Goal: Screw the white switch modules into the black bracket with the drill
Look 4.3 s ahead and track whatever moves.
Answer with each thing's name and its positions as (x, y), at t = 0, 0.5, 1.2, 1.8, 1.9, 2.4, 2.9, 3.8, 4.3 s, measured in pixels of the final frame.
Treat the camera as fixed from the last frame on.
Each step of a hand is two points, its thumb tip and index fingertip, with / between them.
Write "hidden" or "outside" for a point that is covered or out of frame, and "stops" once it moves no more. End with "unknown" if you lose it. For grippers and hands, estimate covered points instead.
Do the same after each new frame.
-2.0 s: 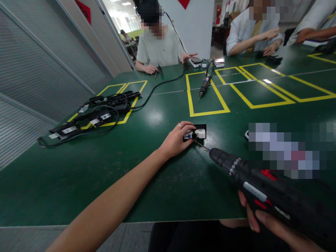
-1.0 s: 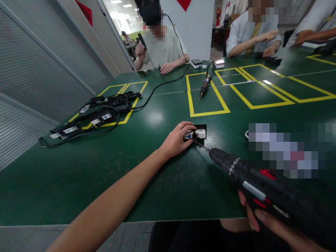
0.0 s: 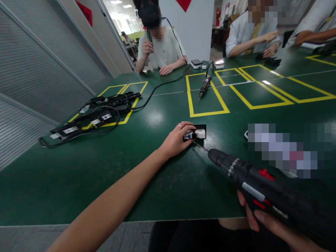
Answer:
black and red cordless drill: (271, 194) (271, 194) (281, 187) stops
right hand: (249, 206)/(243, 205) (251, 207)/(244, 202) (261, 202)/(250, 201) (261, 201)/(249, 203) (260, 202)/(249, 203) (262, 207)/(253, 209) (261, 205)/(251, 208) (262, 205)/(255, 215) (260, 206)/(253, 213)

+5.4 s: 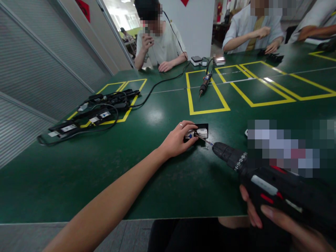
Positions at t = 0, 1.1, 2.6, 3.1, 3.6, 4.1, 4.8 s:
left hand: (197, 139)/(199, 129) (196, 139)/(199, 129) (187, 135)/(196, 126) (188, 135)/(197, 126) (189, 135)/(196, 126) (192, 136)/(196, 127) (193, 137)/(196, 126)
right hand: (262, 204)/(253, 208) (262, 202)/(251, 200) (258, 203)/(249, 203) (254, 205)/(248, 201) (254, 203)/(247, 198) (256, 205)/(248, 201) (259, 204)/(250, 202)

